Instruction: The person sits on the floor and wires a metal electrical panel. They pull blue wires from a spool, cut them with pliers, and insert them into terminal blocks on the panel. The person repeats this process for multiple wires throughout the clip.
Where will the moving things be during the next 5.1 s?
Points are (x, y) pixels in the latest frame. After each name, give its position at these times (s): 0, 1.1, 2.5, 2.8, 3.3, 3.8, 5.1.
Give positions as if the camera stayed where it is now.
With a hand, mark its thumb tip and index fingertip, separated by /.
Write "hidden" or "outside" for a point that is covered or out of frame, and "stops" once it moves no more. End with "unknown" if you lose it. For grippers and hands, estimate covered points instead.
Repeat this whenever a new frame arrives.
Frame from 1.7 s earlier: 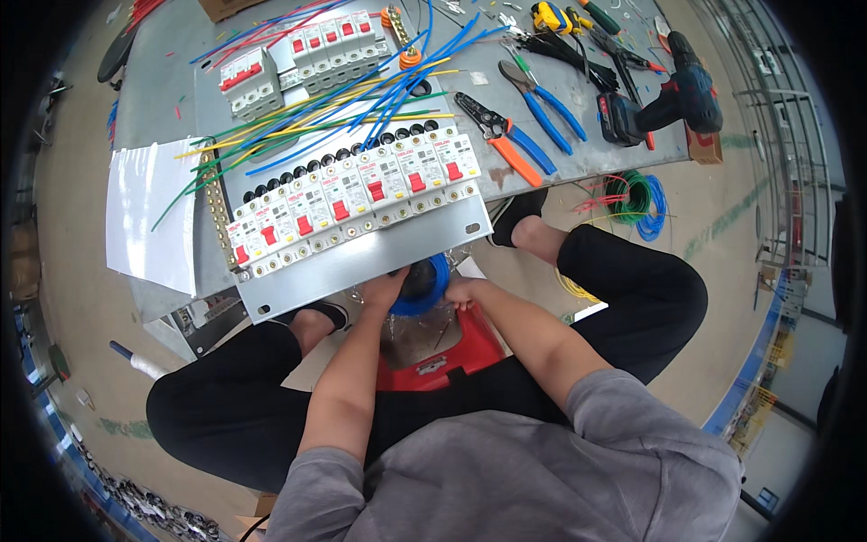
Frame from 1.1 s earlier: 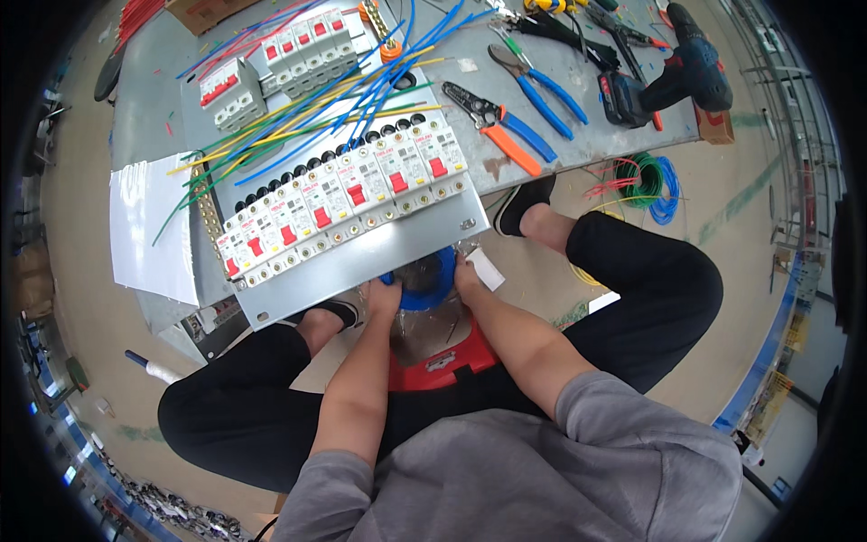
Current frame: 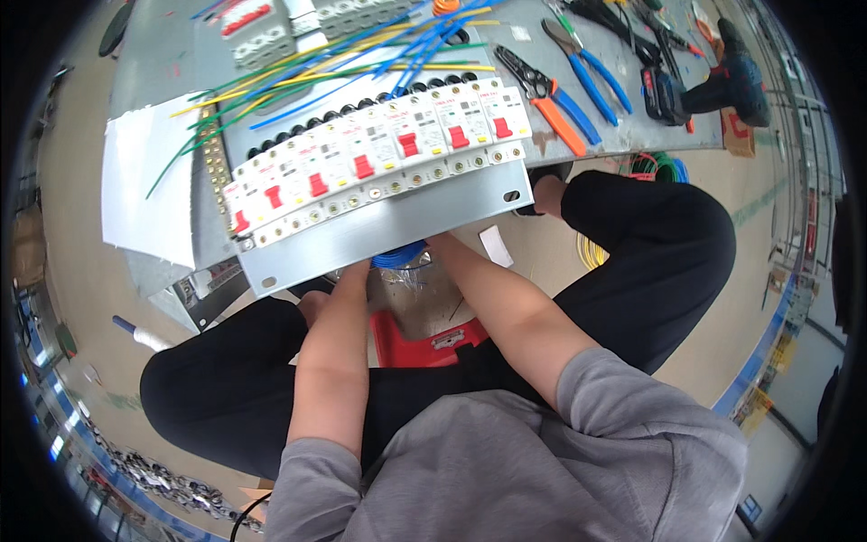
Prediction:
blue wire coil: (398, 253) (386, 239) (391, 244) stops
left hand: (367, 214)/(347, 203) (429, 233)/(436, 229) (311, 85)/(311, 66) (314, 85)/(313, 77) (335, 80)/(330, 78) (355, 20)/(345, 35) (392, 33)/(383, 155)
right hand: (411, 210)/(422, 201) (402, 448)/(369, 431) unknown

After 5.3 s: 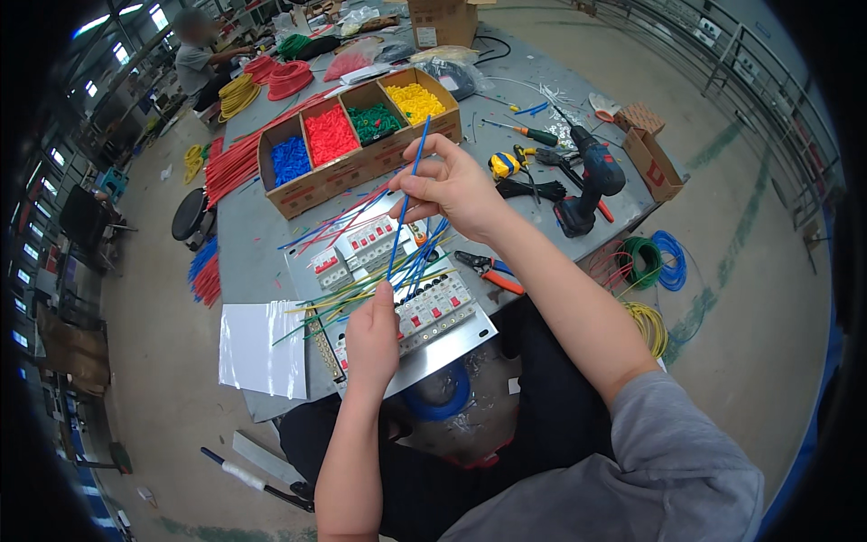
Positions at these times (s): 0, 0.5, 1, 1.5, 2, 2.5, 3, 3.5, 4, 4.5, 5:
cut blue wire: (408, 199) (401, 212) (403, 211) (413, 209) (371, 209) (386, 188) (369, 191) (368, 204) (382, 203) (404, 208) (425, 199)
left hand: (382, 285)/(394, 329) (376, 295)/(385, 336) (380, 295)/(387, 335) (382, 298)/(398, 316) (358, 289)/(368, 331) (553, 423)/(563, 427) (671, 447)/(683, 417) (556, 424)/(558, 419) (382, 277)/(398, 306) (389, 275)/(400, 309) (407, 269)/(408, 300)
right hand: (406, 176)/(408, 157) (412, 157)/(405, 145) (423, 140)/(412, 143) (438, 130)/(418, 132) (366, 228)/(357, 208) (386, 174)/(379, 158) (367, 180)/(361, 165) (365, 185)/(358, 176) (371, 196)/(364, 190) (411, 158)/(401, 151) (436, 142)/(428, 143)

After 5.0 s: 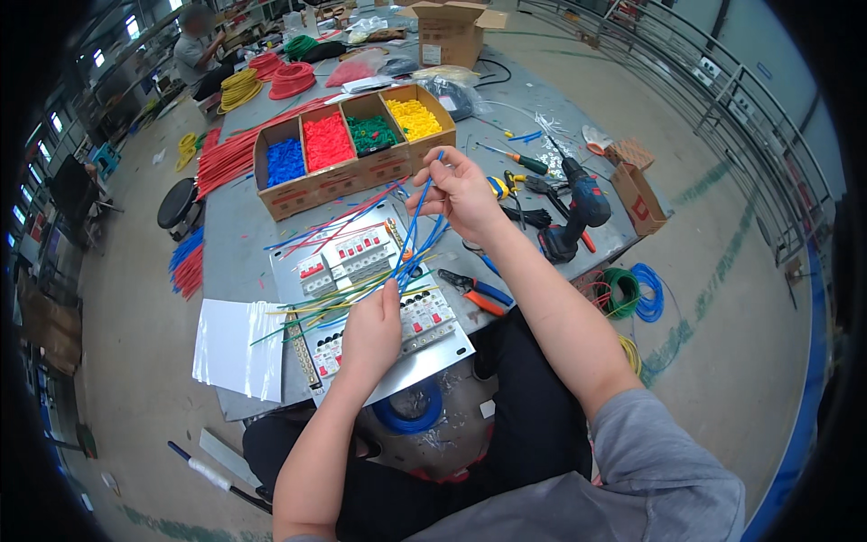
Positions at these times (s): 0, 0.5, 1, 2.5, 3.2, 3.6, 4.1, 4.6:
cut blue wire: (416, 215) (346, 261) (335, 280) hidden hidden hidden hidden hidden
cut blue wire: hidden hidden hidden (393, 234) (372, 217) (374, 221) (379, 207) (381, 215)
left hand: (393, 282)/(390, 312) (321, 307)/(325, 312) (317, 319)/(318, 324) (365, 308)/(380, 301) (358, 292)/(364, 309) (351, 299)/(362, 332) (347, 291)/(358, 317) (351, 296)/(357, 322)
right hand: (433, 161)/(425, 160) (407, 259)/(394, 259) (403, 238)/(395, 232) (391, 203)/(388, 197) (359, 247)/(357, 226) (365, 240)/(364, 216) (363, 234)/(365, 208) (378, 211)/(377, 195)

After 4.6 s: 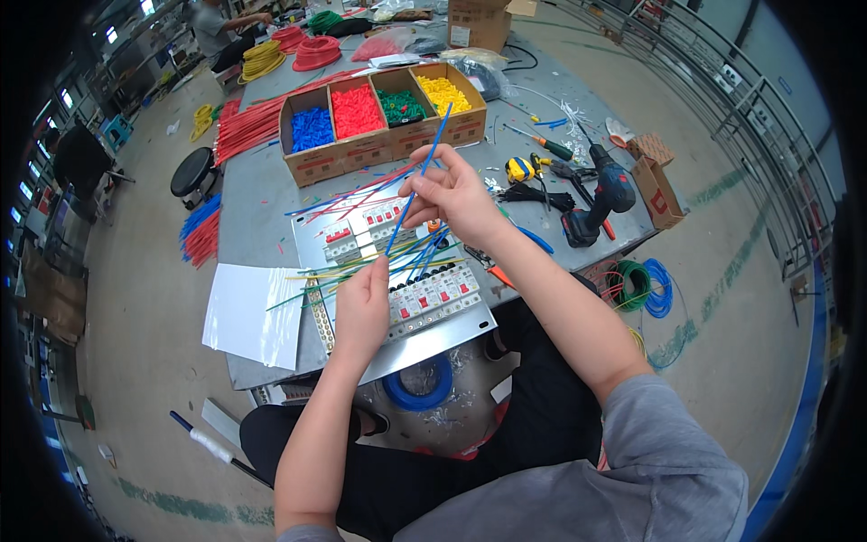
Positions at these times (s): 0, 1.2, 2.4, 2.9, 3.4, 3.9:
cut blue wire: (420, 180) (414, 202) (420, 220) (406, 208) (415, 203) (419, 195)
left hand: (384, 260)/(386, 287) (378, 275)/(384, 303) (380, 284)/(380, 309) (364, 275)/(359, 313) (367, 276)/(367, 312) (373, 278)/(377, 304)
right hand: (418, 175)/(416, 161) (439, 151)/(435, 144) (460, 141)/(437, 163) (417, 172)/(414, 165) (432, 161)/(424, 156) (421, 173)/(417, 165)

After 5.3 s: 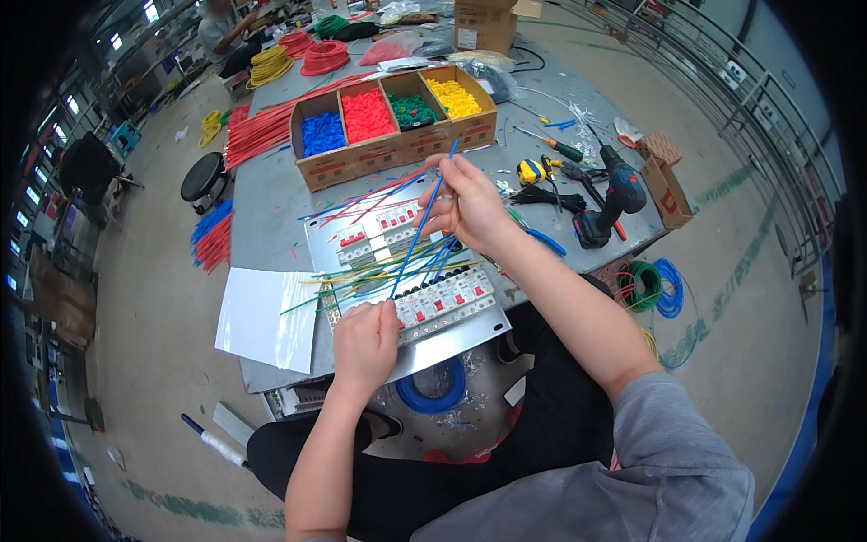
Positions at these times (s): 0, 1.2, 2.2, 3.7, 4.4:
cut blue wire: (424, 218) (416, 287) stops
left hand: (390, 305)/(386, 327) (373, 309)/(373, 303) (368, 307)/(377, 305) (398, 273)/(405, 305) (393, 283)/(390, 329)
right hand: (447, 160)/(431, 162) (474, 264)/(472, 262) (454, 229)/(450, 225) (407, 234)/(407, 213) (438, 186)/(427, 183)

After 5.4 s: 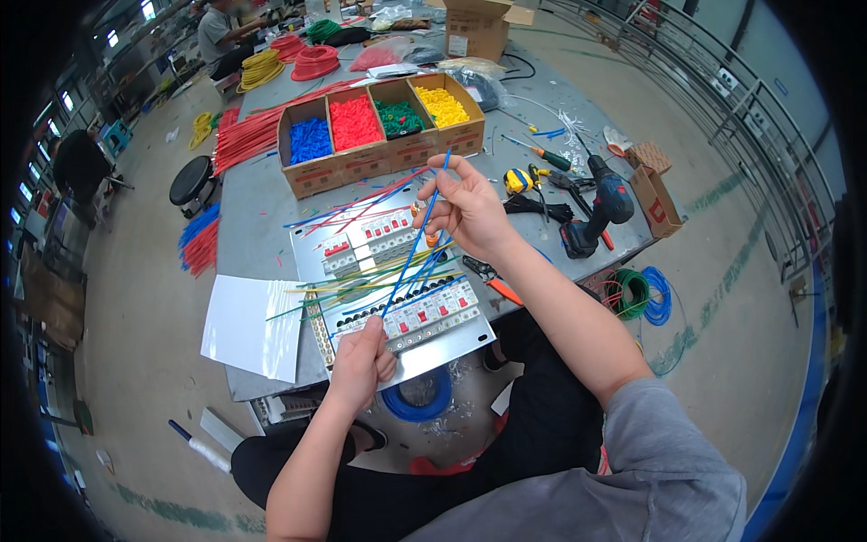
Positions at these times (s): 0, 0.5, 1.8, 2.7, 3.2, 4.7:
cut blue wire: (420, 236) (424, 238) (413, 227) (419, 229) (421, 230) (391, 216)
left hand: (373, 314)/(368, 356) (377, 316)/(372, 357) (373, 301)/(374, 341) (379, 303)/(374, 344) (377, 305)/(370, 347) (357, 294)/(361, 335)
right hand: (443, 174)/(433, 165) (459, 160)/(443, 160) (420, 193)/(416, 193) (441, 167)/(429, 167) (443, 166)/(441, 157) (374, 250)/(376, 228)

